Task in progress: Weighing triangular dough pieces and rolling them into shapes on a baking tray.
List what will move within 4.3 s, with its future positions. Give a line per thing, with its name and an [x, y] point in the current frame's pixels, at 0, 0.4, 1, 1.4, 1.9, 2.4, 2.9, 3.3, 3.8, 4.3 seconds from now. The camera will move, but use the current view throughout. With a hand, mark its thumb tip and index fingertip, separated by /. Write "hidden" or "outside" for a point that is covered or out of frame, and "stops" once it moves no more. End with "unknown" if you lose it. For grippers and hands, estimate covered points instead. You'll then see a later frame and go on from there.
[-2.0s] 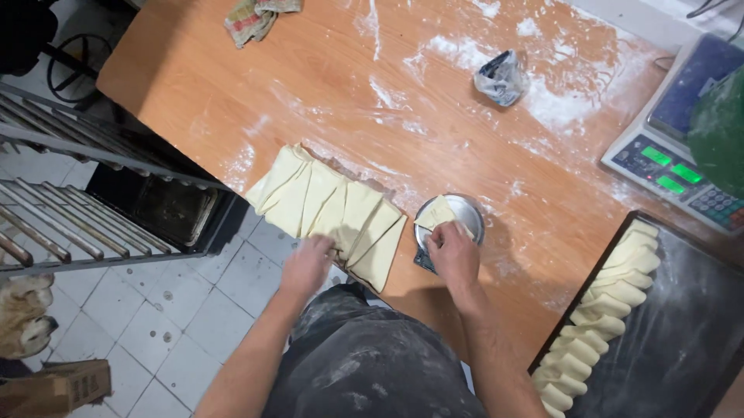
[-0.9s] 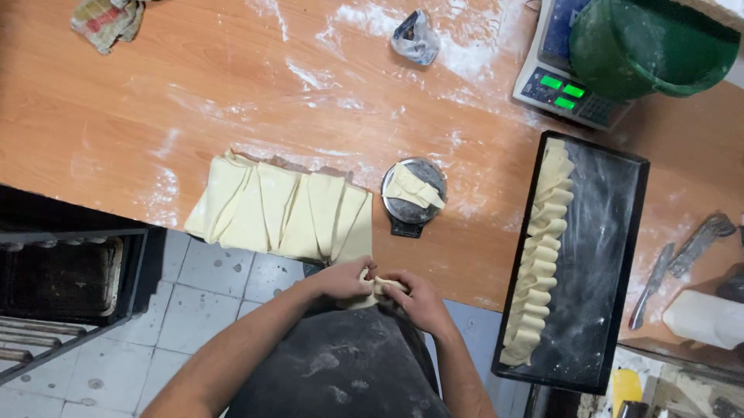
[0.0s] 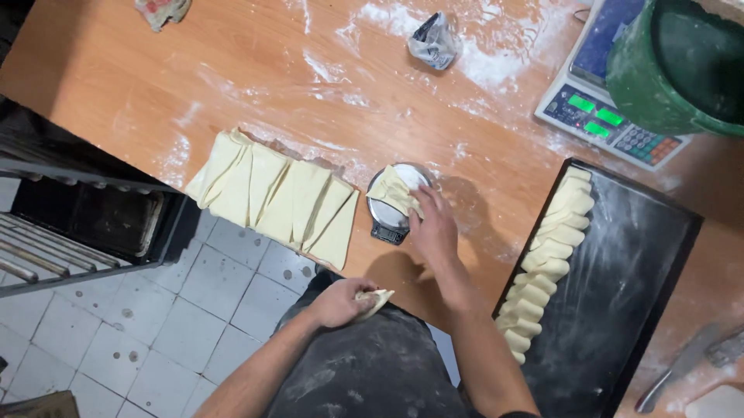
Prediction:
triangular dough piece: [393, 192] [393, 192] [393, 192] [393, 192] [393, 192] [393, 192] [390, 201] [385, 201] [377, 188] [379, 191]
small dough scrap: [374, 302] [386, 293] [381, 300] [383, 299] [375, 292] [394, 288] [379, 277] stops
left hand: [372, 302]/[371, 290] [386, 296]/[380, 285] [391, 295]/[386, 288] [392, 297]/[393, 290] [371, 296]/[372, 279] [382, 292]/[383, 281] [358, 217]/[366, 201] [368, 203]/[379, 188] [368, 206]/[385, 197] [365, 216]/[376, 198]
right hand: [409, 212]/[412, 191] [397, 291]/[393, 284] [398, 295]/[395, 287] [401, 249]/[398, 235] [407, 267]/[408, 255] [405, 291]/[410, 283] [411, 227]/[418, 209] [418, 234]/[423, 221] [386, 206]/[394, 200] [385, 223]/[389, 211]

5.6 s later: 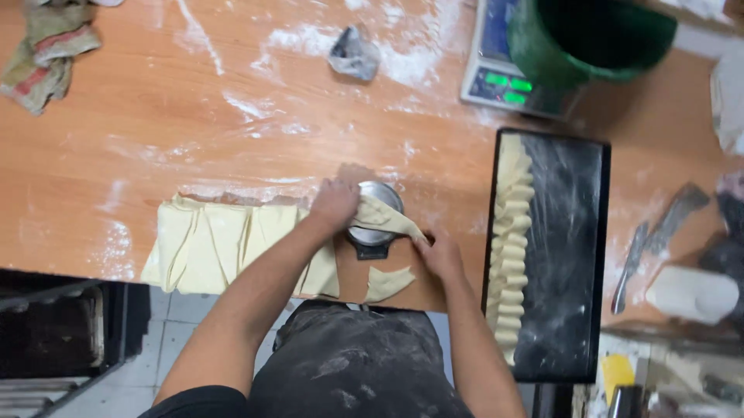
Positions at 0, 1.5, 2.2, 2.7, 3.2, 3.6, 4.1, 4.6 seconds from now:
triangular dough piece: [381, 217] [547, 159] stops
small dough scrap: [387, 283] [387, 283] [387, 283] [387, 283] [387, 283] [387, 283] [380, 289] [364, 301]
triangular dough piece: [323, 273] hidden [334, 242] [313, 255] [342, 270] [383, 224] [361, 214] [361, 214]
left hand: [360, 197]/[356, 190] [517, 151]/[514, 135] [293, 270]/[286, 264] [317, 258]/[319, 247] [332, 215]/[320, 221] [352, 197]/[338, 196] [363, 282]/[357, 279] [375, 310]/[376, 293]
right hand: [417, 239]/[427, 228] [537, 182]/[541, 177] [338, 293]/[335, 275] [322, 290]/[320, 271] [356, 288]/[357, 288] [416, 241]/[419, 245] [401, 283]/[402, 272] [381, 302]/[373, 289]

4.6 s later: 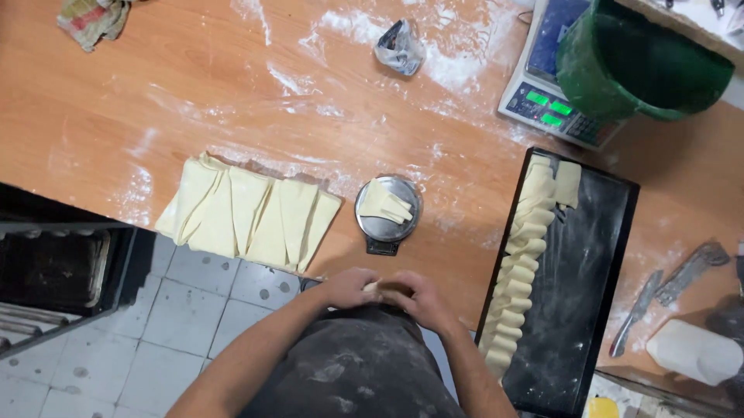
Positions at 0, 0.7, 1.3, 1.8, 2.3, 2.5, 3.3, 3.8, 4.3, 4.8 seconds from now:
small dough scrap: [373, 289] [325, 298] [355, 304] [383, 293] [391, 281] [389, 281] [371, 282] stops
triangular dough piece: [384, 203] [384, 203] [384, 203] [384, 203] [384, 203] [384, 203] [383, 213] [383, 212] [393, 223] [392, 216]
left hand: [382, 299]/[384, 285] [323, 301]/[328, 285] [359, 301]/[359, 291] [386, 289]/[381, 278] [384, 283]/[383, 273] [399, 283]/[395, 274] [378, 226]/[382, 214] [368, 218]/[372, 208] [374, 217]/[372, 212] [367, 236]/[375, 213]
right hand: [390, 292]/[383, 279] [395, 233]/[398, 223] [368, 300]/[378, 275] [397, 287]/[398, 280] [412, 275]/[410, 268] [405, 279]/[404, 273] [397, 237]/[396, 230] [397, 247]/[398, 242] [418, 244]/[422, 238] [380, 248]/[383, 222]

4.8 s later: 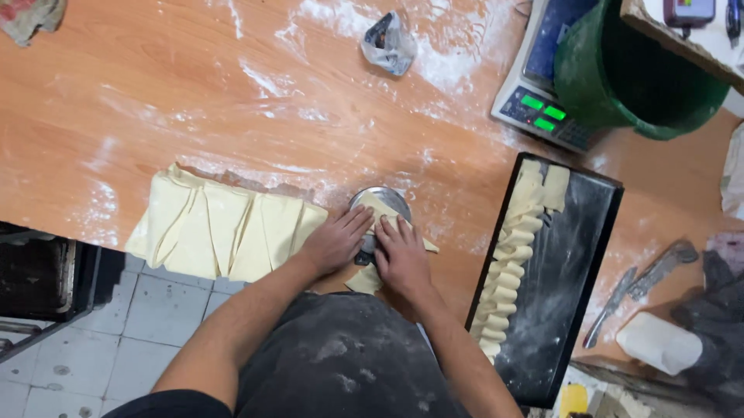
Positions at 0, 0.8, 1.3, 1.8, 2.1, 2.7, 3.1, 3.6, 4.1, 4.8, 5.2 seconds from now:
triangular dough piece: [387, 217] [395, 223] [420, 233] [549, 228] [564, 205] [564, 184] stops
triangular dough piece: [310, 225] [310, 225] [310, 225] [310, 225] [310, 225] [310, 225] [313, 217] [281, 236] [346, 282] [398, 239] [397, 214]
left hand: [362, 241]/[371, 216] [367, 217]/[378, 197] [414, 232]/[400, 222] [553, 216]/[549, 196] [565, 195]/[579, 177] [392, 221]/[384, 219] [264, 280]/[264, 276] [259, 276]/[256, 265] [347, 281]/[347, 278] [355, 195]/[341, 198] [369, 208]/[354, 204]
right hand: [376, 251]/[378, 225] [422, 250]/[430, 248] [441, 255]/[441, 250] [561, 241]/[568, 235] [561, 220]/[580, 213] [489, 197]/[494, 182] [319, 201]/[329, 176] [283, 231]/[291, 216] [337, 299]/[339, 270] [464, 266]/[468, 272] [415, 238]/[418, 235]

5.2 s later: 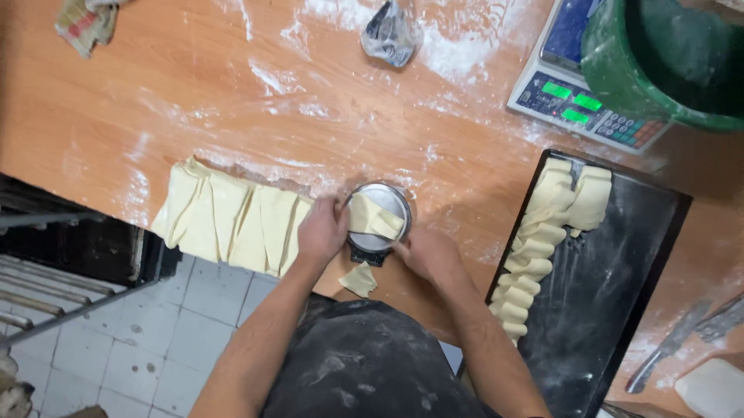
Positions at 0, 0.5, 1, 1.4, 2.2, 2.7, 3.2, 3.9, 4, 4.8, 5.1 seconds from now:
small dough scrap: [359, 280] [365, 271] [348, 309] [297, 293] [335, 302] [366, 286] [372, 289] stops
triangular dough piece: [374, 218] [364, 215] [364, 215] [361, 226] [363, 215] [363, 215] [377, 217] [369, 225] [367, 220] [360, 226] [374, 229]
left hand: [350, 211]/[339, 207] [359, 288]/[352, 274] [339, 316]/[337, 316] [282, 302]/[297, 299] [326, 310]/[332, 300] [357, 293]/[355, 274] [362, 233]/[367, 202] [330, 225]/[346, 204] [329, 217]/[344, 199] [348, 247]/[356, 211] [351, 241]/[362, 215]
right hand: [392, 244]/[402, 242] [364, 291]/[377, 269] [340, 279]/[354, 285] [390, 237]/[400, 224] [333, 313]/[342, 301] [374, 294]/[379, 286] [418, 277]/[421, 267] [397, 257]/[400, 241] [393, 255]/[397, 238] [370, 249]/[384, 248] [377, 295]/[382, 292]

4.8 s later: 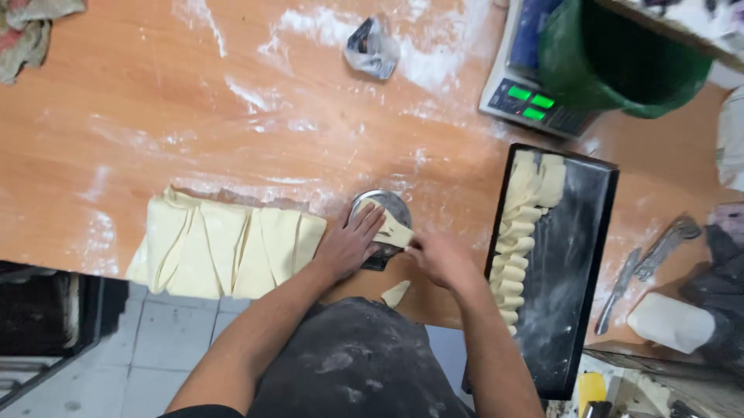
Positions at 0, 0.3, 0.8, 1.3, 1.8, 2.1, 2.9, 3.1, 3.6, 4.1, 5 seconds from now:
small dough scrap: [395, 294] [394, 292] [393, 295] [420, 254] [427, 258] stops
triangular dough piece: [387, 228] [399, 229] [397, 235] [398, 229] [392, 225] [407, 222] [535, 214] [550, 204] [553, 191] stops
triangular dough piece: [309, 238] [309, 238] [309, 238] [309, 238] [309, 238] [309, 238] [309, 238] [309, 238] [309, 238] [286, 238] [280, 232]
left hand: [378, 250]/[382, 214] [379, 244]/[389, 217] [384, 256]/[390, 224] [389, 248]/[393, 215] [358, 216]/[368, 189] [370, 218]/[370, 207] [551, 205]/[556, 179] [573, 196]/[582, 171] [408, 262]/[403, 256] [278, 312]/[277, 302] [265, 245]/[268, 242]
right hand: [408, 247]/[416, 245] [407, 291]/[407, 288] [410, 291]/[402, 282] [428, 245]/[440, 235] [436, 254]/[441, 244] [449, 249]/[450, 245] [547, 227]/[557, 221] [554, 217]/[574, 210] [554, 186]/[564, 176] [273, 208]/[273, 188] [282, 278]/[282, 262]

